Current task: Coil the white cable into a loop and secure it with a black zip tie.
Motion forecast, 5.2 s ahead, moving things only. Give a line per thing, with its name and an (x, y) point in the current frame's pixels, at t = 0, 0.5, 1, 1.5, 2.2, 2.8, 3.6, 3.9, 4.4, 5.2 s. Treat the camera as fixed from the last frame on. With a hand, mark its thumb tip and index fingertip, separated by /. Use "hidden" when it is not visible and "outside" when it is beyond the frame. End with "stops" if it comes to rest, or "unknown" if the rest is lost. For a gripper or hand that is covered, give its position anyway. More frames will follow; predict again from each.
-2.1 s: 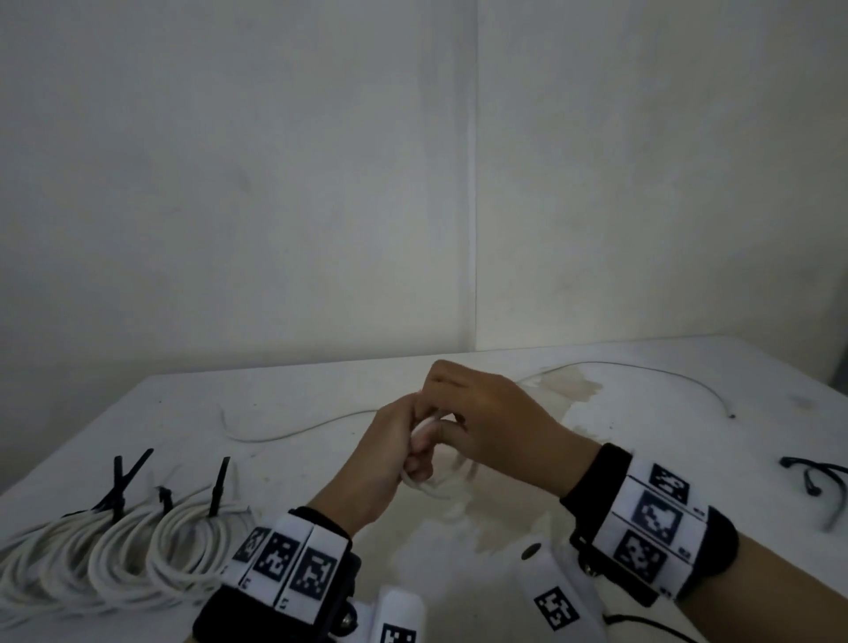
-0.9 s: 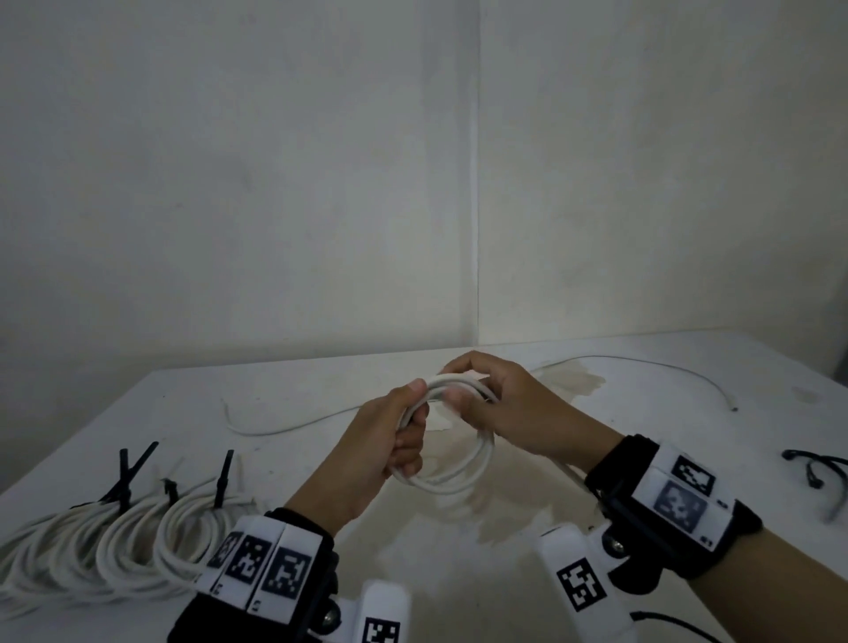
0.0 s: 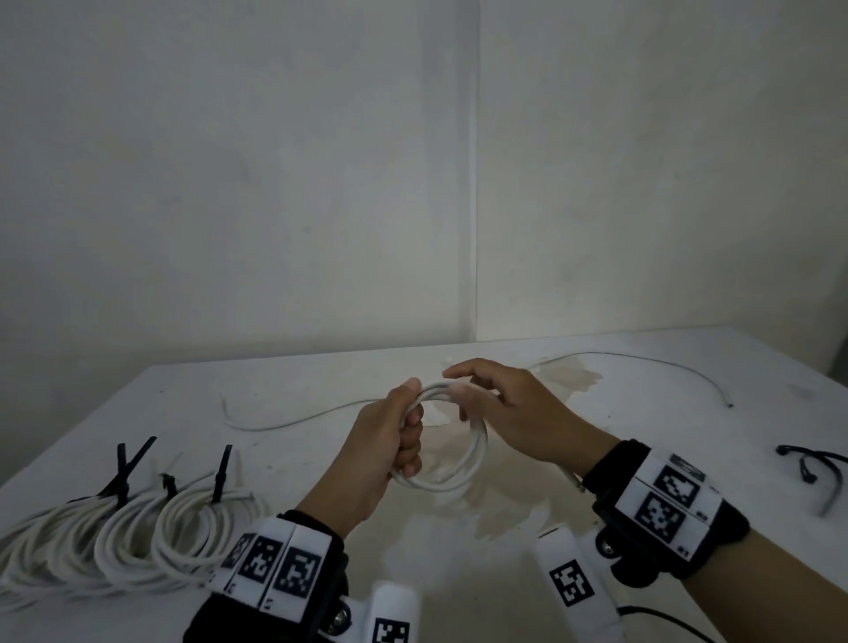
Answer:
white cable: (472, 464) (468, 442) (470, 449) (467, 389) (443, 403) (450, 449) (457, 476) (465, 488) (463, 492) (503, 457)
left hand: (419, 379)/(413, 421) (400, 359)/(394, 401) (406, 367)/(406, 406) (402, 355)/(404, 396) (369, 354)/(373, 392) (396, 390)/(432, 418) (422, 373)/(446, 419) (450, 370)/(439, 418) (429, 383)/(460, 424) (443, 359)/(458, 402)
right hand: (447, 383)/(438, 381) (473, 374)/(468, 394) (456, 379)/(450, 401) (438, 429)/(436, 388) (440, 435)/(439, 385) (464, 376)/(449, 369) (468, 373)/(455, 391) (469, 377)/(444, 384) (472, 386)/(451, 392) (531, 355)/(490, 366)

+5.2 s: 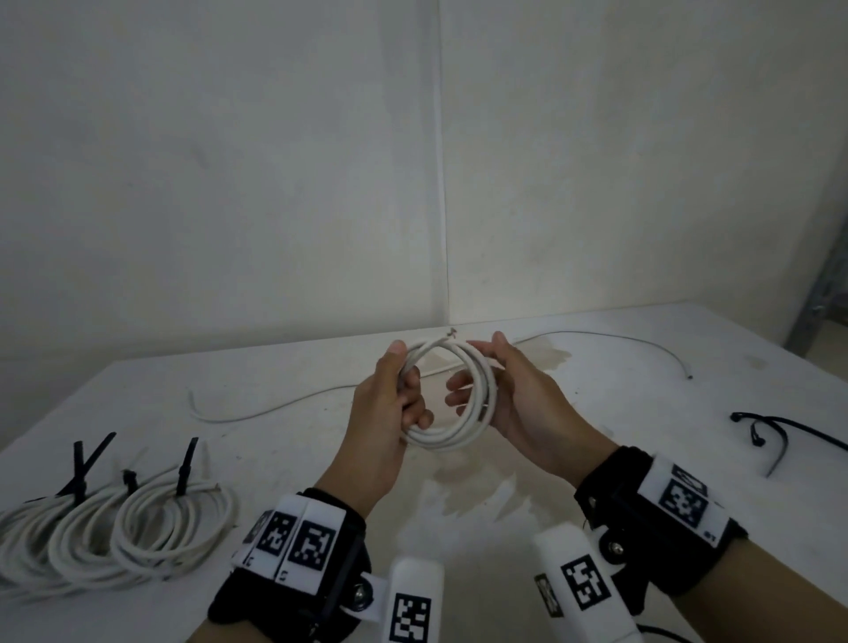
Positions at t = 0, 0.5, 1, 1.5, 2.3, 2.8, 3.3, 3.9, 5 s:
white cable: (464, 435) (460, 442) (465, 456) (475, 466) (593, 428) (598, 427) (556, 422) (447, 456) (444, 460)
black zip tie: (791, 423) (791, 423) (791, 423) (791, 423) (764, 419) (756, 418) (629, 373) (454, 394) (428, 383)
left hand: (403, 340)/(417, 382) (415, 356)/(430, 391) (426, 360)/(445, 395) (441, 372)/(456, 403) (537, 371)/(548, 399) (541, 368)/(553, 393) (496, 362)/(508, 389) (414, 376)/(435, 366) (412, 373)/(431, 359)
right hand: (490, 333)/(451, 346) (472, 351)/(446, 364) (471, 352)/(459, 358) (484, 359)/(461, 364) (742, 407)/(733, 395) (782, 431)/(783, 434) (626, 381)/(626, 391) (462, 411)/(480, 405) (430, 396)/(433, 406)

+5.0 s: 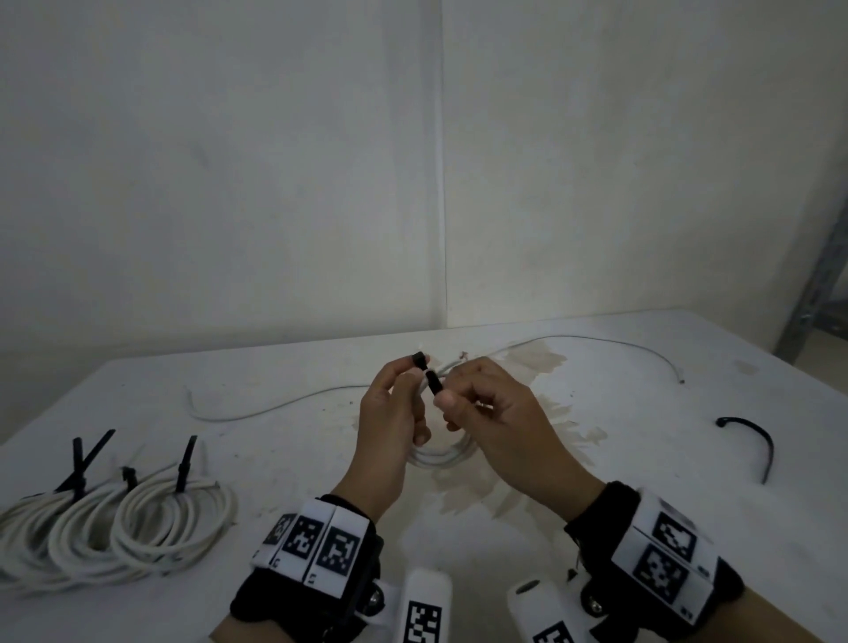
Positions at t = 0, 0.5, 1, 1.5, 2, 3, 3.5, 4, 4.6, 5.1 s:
white cable: (444, 457) (454, 460) (455, 457) (449, 458) (449, 458) (459, 458) (470, 454) (473, 462) (427, 471) (366, 494)
black zip tie: (432, 379) (451, 392) (454, 394) (452, 401) (451, 402) (433, 403) (453, 356) (452, 335) (424, 361) (348, 389)
left hand: (412, 373)/(431, 359) (424, 369)/(442, 377) (422, 356)/(447, 368) (417, 361)/(440, 366) (422, 365)/(442, 365) (424, 371)/(440, 392) (442, 367)/(453, 384) (446, 371)/(456, 390) (405, 358)/(409, 389) (320, 421)/(341, 433)
right hand: (431, 395)/(434, 404) (441, 376)/(455, 405) (443, 371)/(459, 407) (436, 371)/(454, 407) (435, 358)/(446, 397) (424, 354)/(421, 370) (461, 298)/(455, 321) (441, 340)/(454, 363) (431, 353)/(418, 391) (370, 383)/(347, 401)

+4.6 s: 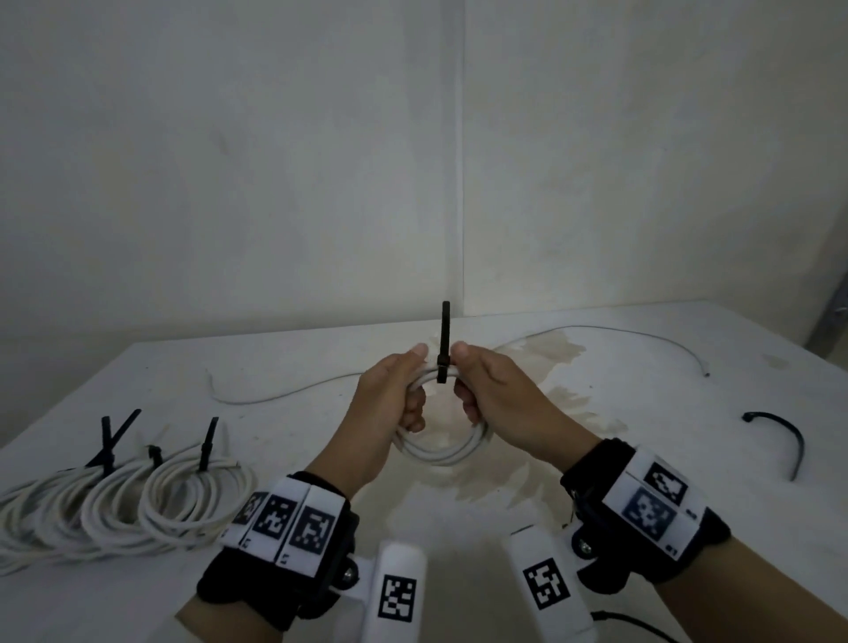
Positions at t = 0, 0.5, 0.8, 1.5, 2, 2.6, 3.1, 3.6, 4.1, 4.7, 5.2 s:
white cable: (445, 457) (384, 478) (334, 505) (264, 511) (269, 490) stops
black zip tie: (444, 347) (370, 373) (318, 401) (229, 453) stops
white cable: (504, 346) (504, 346) (504, 346) (504, 346) (504, 346) (457, 350) (387, 290) (443, 292) (452, 335) (504, 344) (426, 412)
left hand: (424, 344)/(428, 375) (339, 405)/(360, 418) (296, 433)/(307, 457) (209, 464)/(176, 488) (221, 385)/(217, 390) (290, 371)/(290, 363) (309, 343)/(296, 362) (292, 308)/(280, 336) (251, 296)/(269, 319) (367, 332)/(380, 323) (407, 355)/(415, 381)
right hand: (451, 339)/(437, 377) (389, 368)/(365, 386) (336, 403)/(314, 409) (320, 408)/(326, 403) (381, 387)/(391, 374) (384, 376)/(384, 376) (417, 293)/(419, 303) (483, 287)/(481, 299) (503, 328)/(502, 339) (423, 358)/(417, 360) (420, 334)/(416, 340)

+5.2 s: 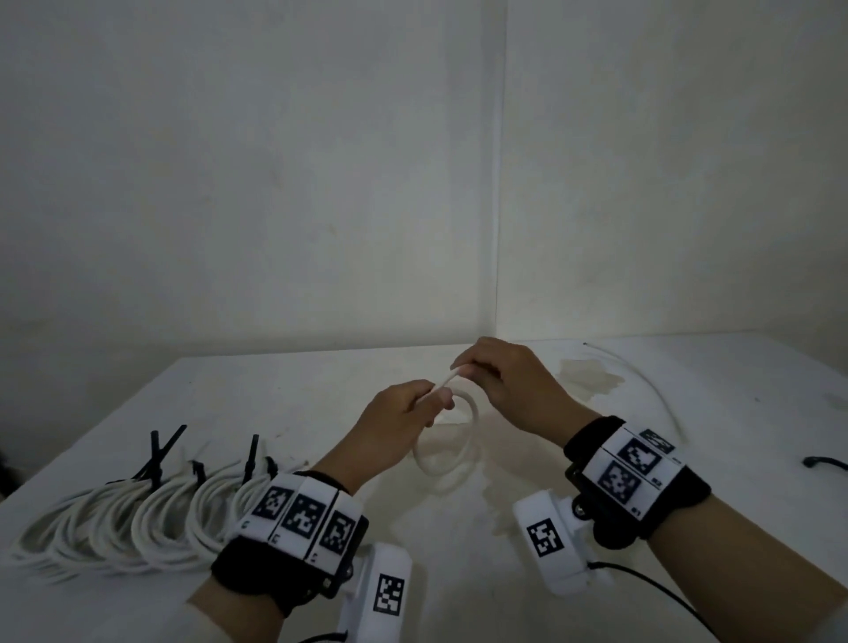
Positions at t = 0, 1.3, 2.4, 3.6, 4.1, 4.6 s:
white cable: (466, 444) (465, 419) (491, 428) (491, 427) (495, 424) (499, 421)
left hand: (446, 383)/(454, 410) (449, 360)/(448, 374) (461, 360)/(464, 365) (467, 377)/(456, 375) (467, 366)/(462, 376) (458, 360)/(459, 384)
right hand: (459, 363)/(454, 368) (476, 356)/(472, 365) (487, 347)/(487, 359) (489, 350)/(492, 362) (490, 353)/(494, 364) (496, 349)/(498, 361)

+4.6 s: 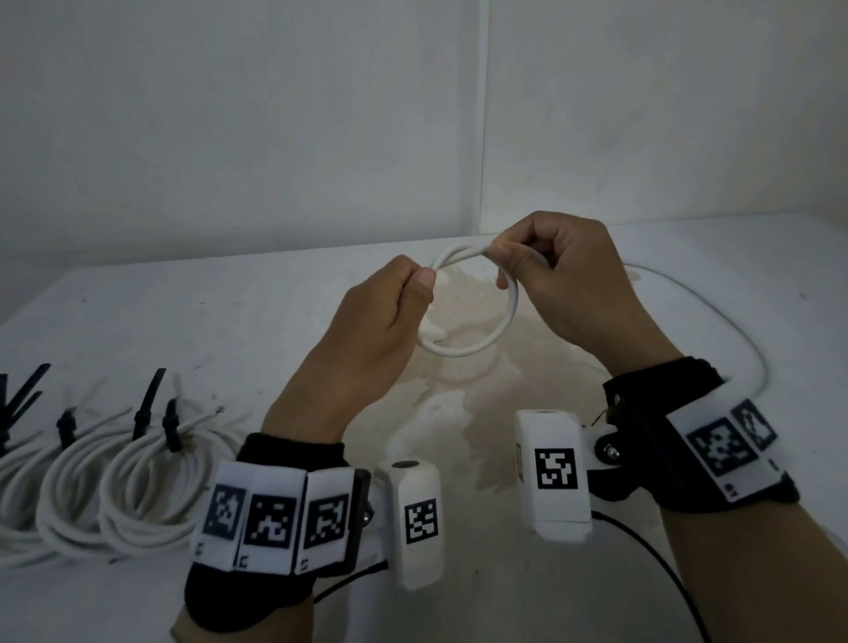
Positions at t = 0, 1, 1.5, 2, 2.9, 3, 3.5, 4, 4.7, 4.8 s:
white cable: (488, 345) (493, 338) (459, 221) (415, 230) (393, 313) (406, 295) (470, 375) (480, 374) (334, 228) (302, 213)
left hand: (426, 259)/(430, 296) (430, 251)/(438, 295) (330, 224)/(347, 268) (212, 189)/(219, 233) (366, 291)/(368, 337) (369, 284)/(368, 327) (390, 240)/(398, 324) (385, 256)/(396, 338) (184, 195)/(191, 241) (152, 182)/(162, 226)
right hand: (485, 239)/(489, 258) (487, 233)/(492, 252) (508, 251)/(495, 266) (505, 299)/(503, 283) (349, 319)/(382, 308) (367, 292)/(397, 290) (432, 225)/(432, 301) (418, 230)/(435, 300) (528, 264)/(516, 268) (508, 289)/(485, 274)

